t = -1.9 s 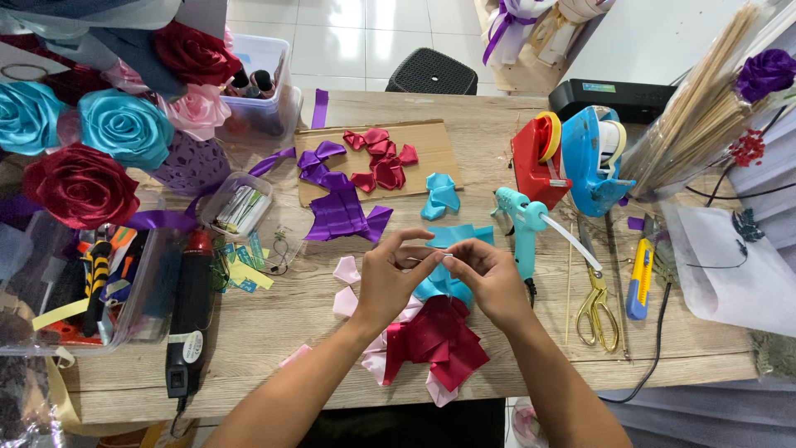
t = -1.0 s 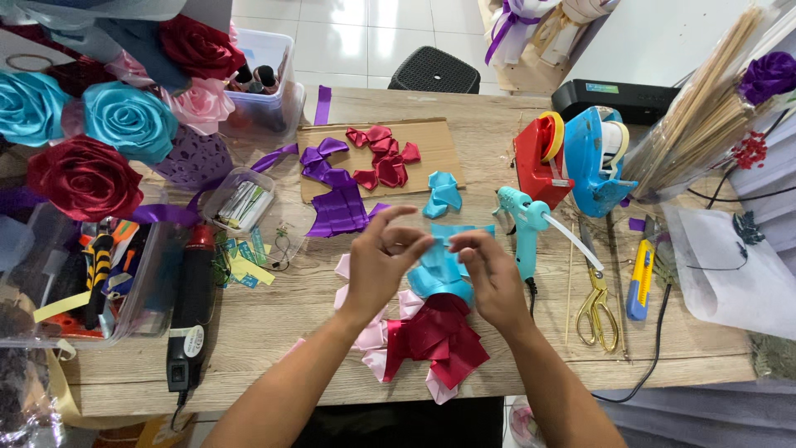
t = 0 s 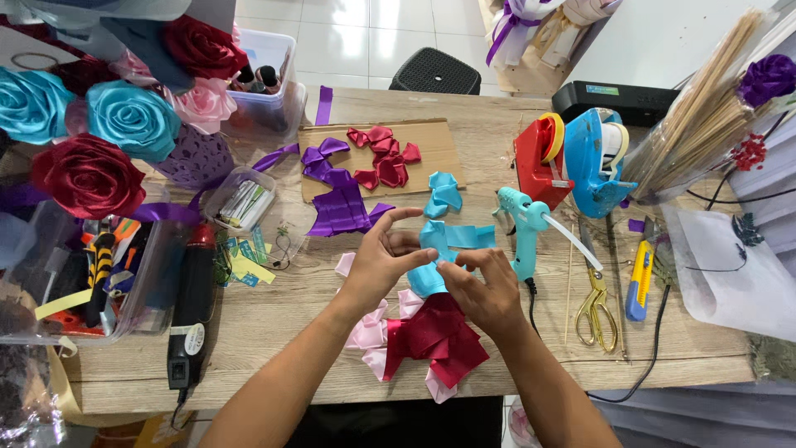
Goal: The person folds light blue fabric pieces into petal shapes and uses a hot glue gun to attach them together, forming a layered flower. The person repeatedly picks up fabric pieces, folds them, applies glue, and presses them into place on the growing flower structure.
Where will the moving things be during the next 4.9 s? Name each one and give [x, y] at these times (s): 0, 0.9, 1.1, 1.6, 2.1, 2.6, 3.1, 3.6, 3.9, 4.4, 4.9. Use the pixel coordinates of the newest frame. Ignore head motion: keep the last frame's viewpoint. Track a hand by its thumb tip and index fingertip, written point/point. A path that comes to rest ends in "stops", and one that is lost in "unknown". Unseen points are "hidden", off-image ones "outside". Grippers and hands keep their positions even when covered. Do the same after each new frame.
light blue folded satin petal: [434, 243] [442, 256] [438, 259] [441, 257] [444, 254] [446, 242] [450, 238] [467, 230] [446, 192] stops
left hand: [438, 256]/[422, 212] [443, 279]/[437, 219] [442, 275]/[436, 223] [443, 270]/[433, 222] [442, 265]/[430, 223] [439, 259]/[428, 219] [442, 260]/[429, 222] [434, 251]/[427, 235] [420, 244]/[417, 236] [414, 240]/[418, 233] [442, 252]/[446, 231]
right hand: [445, 262]/[441, 268] [445, 274]/[456, 251] [443, 273]/[446, 264] [444, 272]/[449, 259] [447, 262]/[447, 257] [457, 250]/[459, 246] [466, 247]/[471, 225] [481, 228]/[482, 232] [451, 190]/[454, 189] [447, 225]/[445, 218] [449, 238]/[449, 219]

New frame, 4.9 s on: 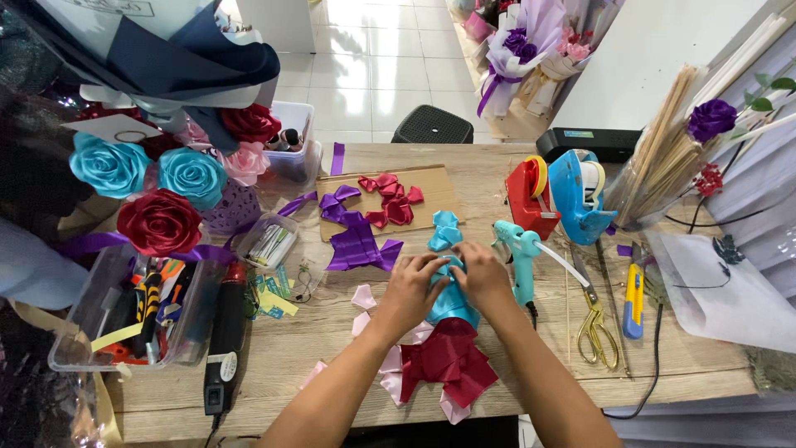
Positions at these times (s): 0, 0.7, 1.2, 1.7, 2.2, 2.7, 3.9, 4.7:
light blue satin ribbon piece: hidden hidden [450, 270] [440, 259] [436, 249] [392, 233] [409, 242] [432, 272]
left hand: [448, 279]/[450, 259] [439, 278]/[433, 272] [427, 269]/[425, 263] [415, 255]/[422, 252] [429, 261]/[423, 240] [385, 241]/[378, 227] [396, 251]/[400, 237] [428, 269]/[426, 260]
right hand: [453, 268]/[453, 250] [456, 222]/[459, 215] [462, 257]/[461, 253] [451, 254]/[449, 249] [446, 249]/[443, 245] [449, 256]/[443, 241] [441, 263]/[443, 252] [458, 239]/[458, 237]

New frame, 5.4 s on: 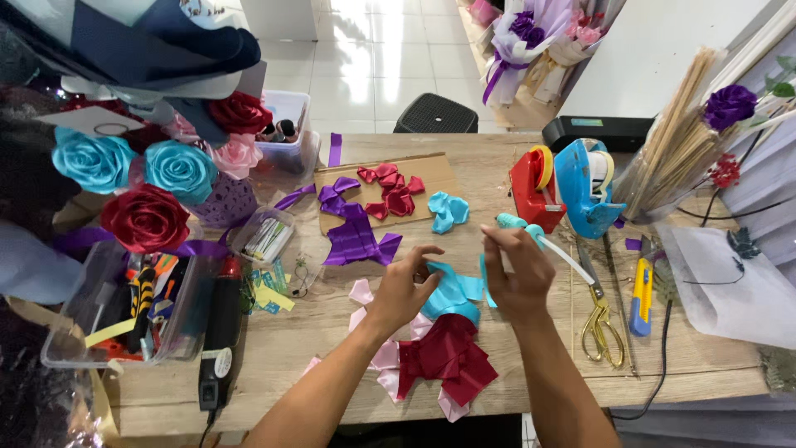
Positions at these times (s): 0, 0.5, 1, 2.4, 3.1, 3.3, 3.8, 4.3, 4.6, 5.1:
teal hot glue gun: [524, 231] [523, 239] [534, 206] [487, 255] [485, 254] [486, 254] [487, 253] [486, 255] [481, 261] [476, 262]
light blue satin ribbon piece: [443, 276] [437, 264] [428, 252] [415, 255] [419, 258] [419, 258] [419, 257] [411, 246] [394, 235] [396, 236]
left hand: [438, 277]/[442, 253] [429, 265]/[419, 249] [419, 251]/[405, 240] [413, 248]/[413, 239] [417, 253]/[418, 238] [419, 254]/[419, 240] [418, 254]/[419, 240] [414, 250]/[404, 227] [398, 242]/[387, 218] [401, 243]/[388, 219]
right hand: [486, 234]/[479, 228] [507, 263]/[535, 279] [516, 224]/[528, 230] [470, 265]/[471, 271] [471, 266]/[488, 289] [472, 265]/[491, 287] [471, 267]/[493, 283] [468, 263]/[486, 285] [466, 277]/[489, 294] [462, 277]/[488, 295]

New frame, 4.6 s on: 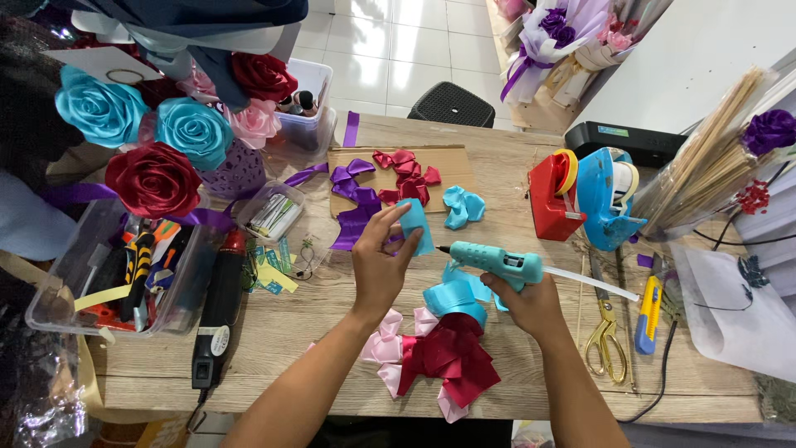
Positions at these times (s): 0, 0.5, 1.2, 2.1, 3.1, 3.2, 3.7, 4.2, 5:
teal hot glue gun: [500, 263] [494, 263] [543, 236] [547, 240] stops
light blue satin ribbon piece: [414, 225] [416, 226] [436, 241] [455, 255] [452, 267] [451, 267] [450, 269] [451, 268] [459, 277]
left hand: [417, 232]/[409, 207] [420, 234]/[410, 207] [440, 248]/[433, 222] [448, 263]/[456, 240] [443, 251]/[446, 244] [442, 250]/[443, 244] [441, 250]/[443, 247] [451, 265]/[445, 243] [455, 275]/[456, 246]
right hand: [482, 277]/[503, 297] [477, 277]/[502, 298] [524, 238]/[541, 250] [482, 247]/[485, 237] [457, 262]/[460, 254] [458, 264]/[460, 257] [462, 267]/[456, 262] [465, 267]/[456, 265] [464, 264]/[461, 261]

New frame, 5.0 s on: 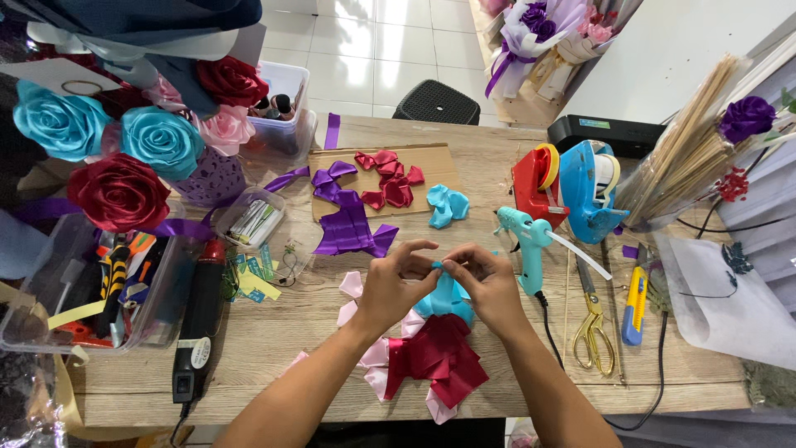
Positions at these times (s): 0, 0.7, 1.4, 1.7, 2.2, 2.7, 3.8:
light blue satin ribbon piece: [442, 276] [436, 277] [439, 274] [426, 261] [431, 254] [437, 249] [444, 248]
left hand: [438, 274]/[437, 245] [436, 265]/[427, 242] [439, 269]/[429, 236] [421, 250]/[409, 221] [423, 249]/[414, 223] [430, 262]/[417, 225] [446, 277]/[429, 230]
right hand: [446, 263]/[443, 260] [436, 274]/[437, 268] [448, 266]/[445, 266] [450, 263]/[449, 250] [446, 268]/[438, 266] [444, 270]/[438, 269] [449, 265]/[463, 260]

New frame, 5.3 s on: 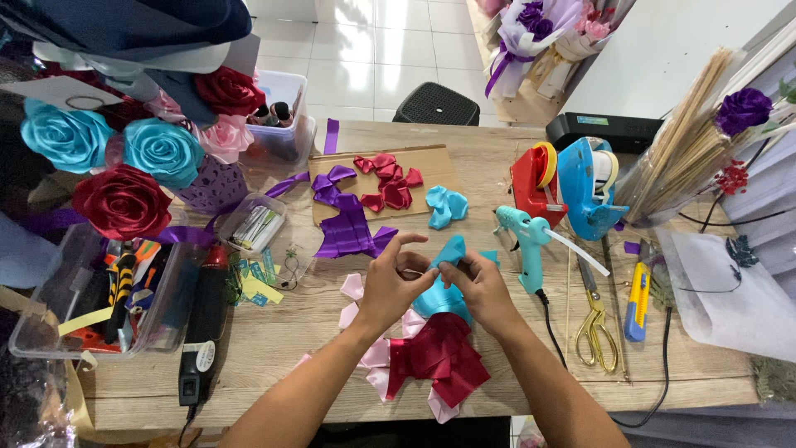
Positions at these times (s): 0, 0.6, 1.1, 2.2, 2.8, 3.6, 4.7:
teal hot glue gun: [527, 235] [527, 235] [527, 235] [524, 234] [528, 221] [478, 254] [479, 252]
light blue satin ribbon piece: [450, 253] [451, 259] [451, 267] [415, 238] [420, 242] stops
left hand: [437, 275]/[425, 240] [446, 276]/[442, 269] [442, 279]/[439, 272] [411, 242]/[396, 237] [412, 242]/[410, 230] stops
right hand: [443, 265]/[441, 270] [451, 253]/[451, 258] [456, 253]/[457, 252] [514, 250]/[543, 279] [513, 233]/[513, 238] [460, 268]/[480, 286] [457, 258]/[478, 285]

